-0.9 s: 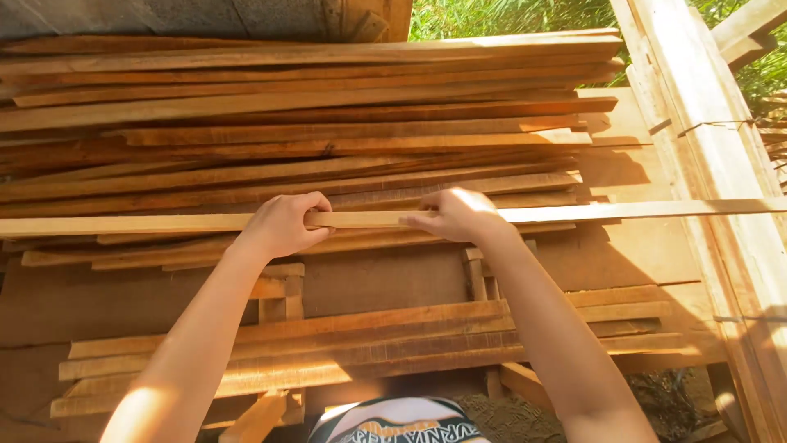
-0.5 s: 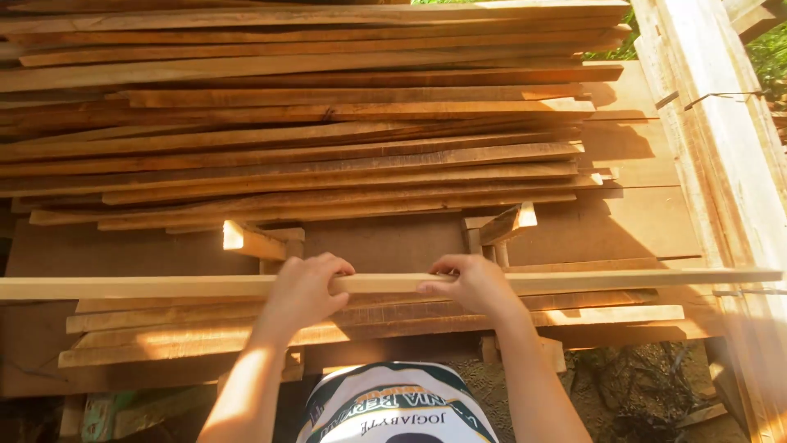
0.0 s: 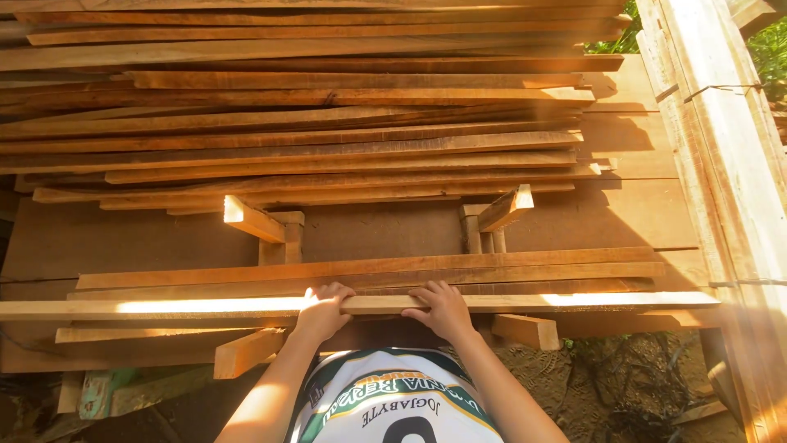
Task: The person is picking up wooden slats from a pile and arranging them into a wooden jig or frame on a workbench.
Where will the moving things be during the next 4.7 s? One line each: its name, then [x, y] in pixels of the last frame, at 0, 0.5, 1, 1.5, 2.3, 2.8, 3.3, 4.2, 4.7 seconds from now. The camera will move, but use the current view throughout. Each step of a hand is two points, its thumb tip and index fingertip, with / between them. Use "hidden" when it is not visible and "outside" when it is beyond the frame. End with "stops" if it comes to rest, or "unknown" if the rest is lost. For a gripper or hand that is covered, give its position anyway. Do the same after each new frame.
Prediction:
left hand: [348, 319]/[351, 295] [352, 323]/[351, 303] [352, 327]/[351, 304] [353, 325]/[353, 304] [360, 329]/[351, 313] [351, 328]/[352, 305] [358, 323]/[352, 306] [355, 325]/[356, 301] [356, 324]/[357, 303]

